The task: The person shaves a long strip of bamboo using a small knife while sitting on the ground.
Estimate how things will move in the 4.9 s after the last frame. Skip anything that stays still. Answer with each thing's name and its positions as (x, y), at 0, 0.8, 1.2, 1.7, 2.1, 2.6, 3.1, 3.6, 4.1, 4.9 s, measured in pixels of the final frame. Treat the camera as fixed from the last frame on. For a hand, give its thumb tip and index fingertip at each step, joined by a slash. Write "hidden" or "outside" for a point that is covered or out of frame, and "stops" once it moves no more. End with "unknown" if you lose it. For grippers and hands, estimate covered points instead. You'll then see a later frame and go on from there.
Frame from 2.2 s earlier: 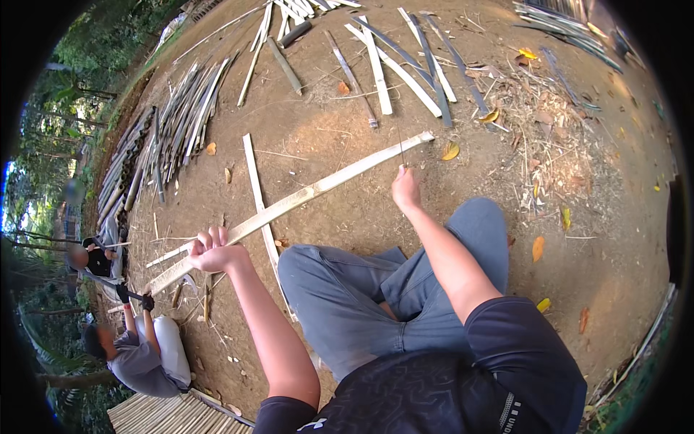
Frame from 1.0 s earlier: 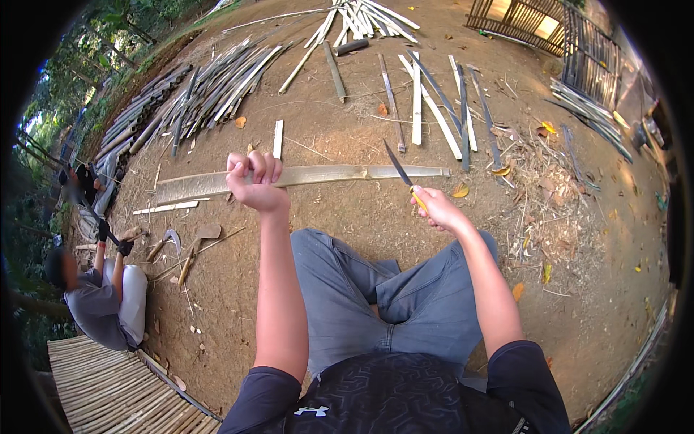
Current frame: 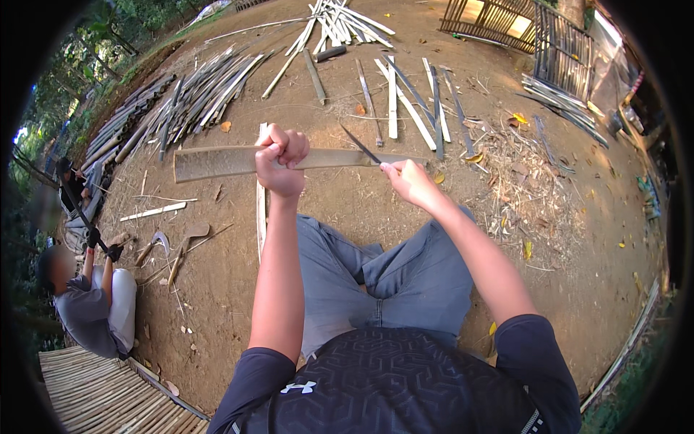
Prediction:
long bamboo strip: (312, 158) (286, 181) (284, 183) (284, 178) (286, 183) (287, 190) (285, 188) (296, 167) (298, 160) (256, 178)
small yellow-handled knife: (371, 155) (344, 176) (361, 171) (357, 167) (337, 179) (324, 189) (347, 180) (343, 158) (386, 162) (405, 169)
left hand: (274, 145)/(277, 154) (247, 173)/(251, 180) (241, 179)/(246, 185) (243, 175)/(246, 181) (232, 182)/(235, 188) (230, 193)/(234, 199) (234, 190)/(237, 196) (260, 162)/(263, 169) (267, 127)/(268, 129) (187, 159)/(213, 167)
right hand: (385, 166)/(393, 179) (358, 186)/(366, 193) (366, 179)/(377, 186) (365, 173)/(374, 181) (344, 184)/(358, 190) (336, 193)/(349, 202) (350, 184)/(362, 194) (361, 167)/(370, 177) (398, 171)/(402, 188) (412, 176)/(413, 192)

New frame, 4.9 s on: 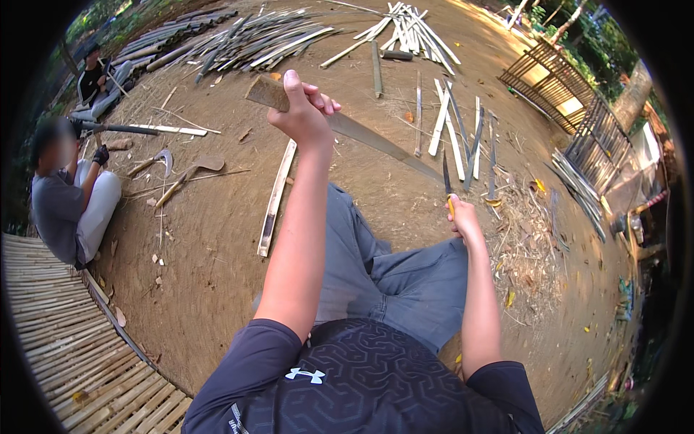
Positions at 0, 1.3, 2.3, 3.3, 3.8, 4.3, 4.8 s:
long bamboo strip: (349, 127) (375, 142) (373, 144) (360, 146) (366, 142) (349, 140) (352, 139)
small yellow-handled knife: (448, 184) (401, 155) (378, 157) (368, 150) (403, 154) (370, 155) (402, 160)
left hand: (289, 73)/(309, 95) (307, 119)/(330, 132) (299, 117)/(323, 127) (282, 124)/(304, 131) (274, 118)/(300, 126) (252, 119)/(278, 126) (251, 118)/(274, 126)
right hand: (452, 193)/(446, 208) (403, 168)/(400, 184) (387, 163)/(387, 175) (380, 163)/(381, 174) (397, 161)/(397, 173) (381, 164)/(381, 182) (398, 160)/(398, 178)

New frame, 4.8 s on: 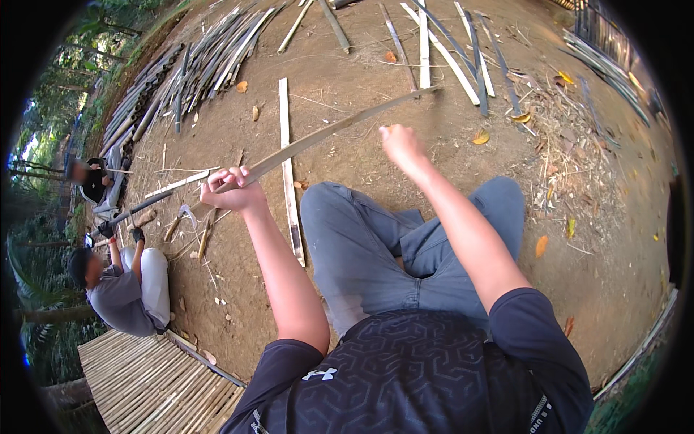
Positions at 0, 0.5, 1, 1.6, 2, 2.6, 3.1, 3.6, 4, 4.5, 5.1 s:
long bamboo strip: (306, 143) (306, 142) (297, 141) (294, 134) (307, 131) (296, 150) (308, 145) (294, 145) (322, 153) (295, 163) (298, 163)
small yellow-handled knife: (380, 127) (397, 115) (383, 126) (326, 140) (361, 119) (334, 141) (382, 115) (388, 102) (403, 110) (321, 156) (331, 139)
left hand: (200, 191)/(222, 185) (200, 193)/(222, 185) (196, 180)/(216, 174) (196, 164)/(225, 169) (204, 167)/(230, 171) (211, 186)/(229, 193) (219, 180)/(238, 185) (229, 151)/(255, 160) (287, 142)/(313, 162) (227, 168)/(261, 176) (231, 168)/(260, 178)
right hand: (375, 129)/(385, 148) (386, 120)/(396, 137) (387, 123)/(393, 137) (339, 138)/(348, 151) (356, 128)/(365, 146) (345, 140)/(355, 156) (381, 121)/(391, 133) (402, 117)/(409, 124) (415, 126)/(419, 136) (345, 172)/(355, 176) (342, 153)/(354, 158)

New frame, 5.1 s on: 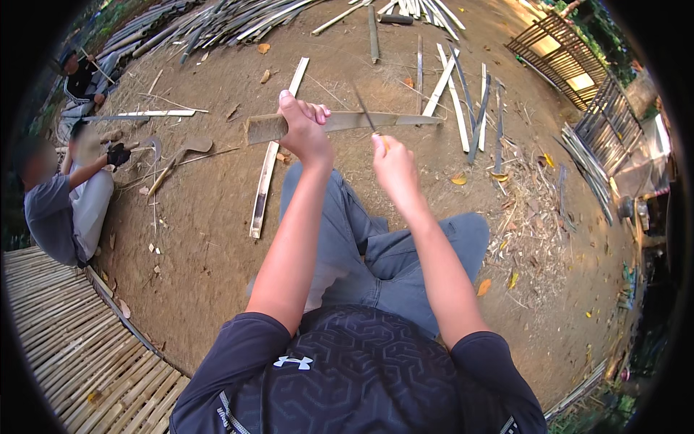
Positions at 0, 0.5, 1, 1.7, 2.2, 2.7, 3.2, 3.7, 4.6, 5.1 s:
long bamboo strip: (345, 120) (342, 123) (333, 118) (338, 120) (333, 121) (346, 118) (351, 118) (337, 120) (368, 105) (385, 116)
small yellow-handled knife: (369, 119) (360, 124) (356, 125) (382, 122) (359, 131) (366, 135) (380, 129) (357, 136) (434, 175) (406, 127)
left hand: (280, 93)/(300, 116) (279, 100)/(297, 122) (265, 99)/(284, 114) (258, 106)/(277, 121) (255, 107)/(273, 124) (275, 103)/(293, 119) (261, 107)/(288, 122) (245, 117)/(270, 128) (287, 74)/(310, 95) (336, 85)/(347, 108)
right hand: (374, 135)/(376, 145) (374, 136)/(378, 143) (361, 135)/(366, 144) (381, 134)/(382, 142) (374, 141)/(375, 149) (373, 150)/(372, 159) (377, 145)/(376, 156) (372, 150)/(374, 156) (429, 183)/(419, 188) (420, 151)/(410, 160)

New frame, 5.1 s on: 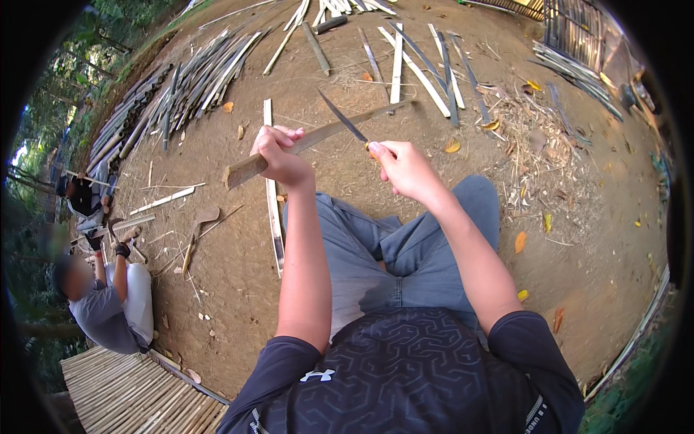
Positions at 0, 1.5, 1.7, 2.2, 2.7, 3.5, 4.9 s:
long bamboo strip: (319, 135) (301, 148) (294, 153) (299, 147) (297, 146) (289, 134) (308, 142)
small yellow-handled knife: (354, 130) (341, 127) (331, 137) (381, 122) (413, 121) (383, 125) (363, 132)
left hand: (263, 133)/(283, 145) (255, 156)/(271, 165) (247, 162)/(263, 170) (243, 161)/(260, 169) (238, 159)/(252, 167) (204, 118)/(227, 129) (213, 138)/(237, 149)
right hand: (375, 146)/(375, 158) (360, 135)/(369, 144) (353, 142)/(364, 153) (384, 134)/(392, 142) (412, 128)/(421, 134) (395, 139)/(393, 152) (360, 151)/(366, 163)

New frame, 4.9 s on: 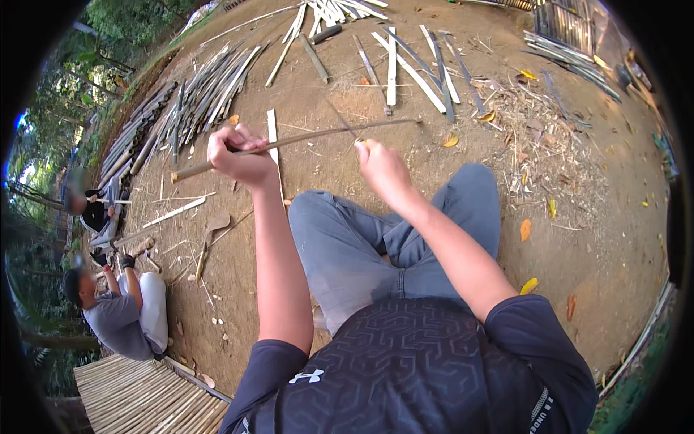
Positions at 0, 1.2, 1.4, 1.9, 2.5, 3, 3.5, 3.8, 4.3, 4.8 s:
long bamboo strip: (295, 139) (286, 137) (284, 139) (284, 141) (283, 144) (282, 149) (278, 152) (281, 144) (283, 144) (289, 141)
small yellow-handled knife: (349, 128) (340, 141) (333, 138) (372, 133) (352, 142) (361, 138) (368, 135) (370, 130) (370, 125) (389, 119)
left hand: (211, 142)/(232, 150) (192, 153)/(214, 154) (189, 156)/(212, 156) (191, 160)/(213, 157) (204, 162)/(228, 156) (211, 159)/(233, 157) (217, 162)/(238, 159) (217, 157)/(240, 154) (225, 152)/(246, 148) (228, 154)/(250, 151)
right hand: (347, 146)/(355, 157) (347, 143)/(354, 151) (357, 145)/(361, 156) (377, 138)/(384, 147) (361, 144)/(371, 152) (363, 140)/(372, 142) (379, 140)/(390, 145) (383, 138)/(389, 141) (377, 129)/(386, 134) (387, 129)/(399, 134)

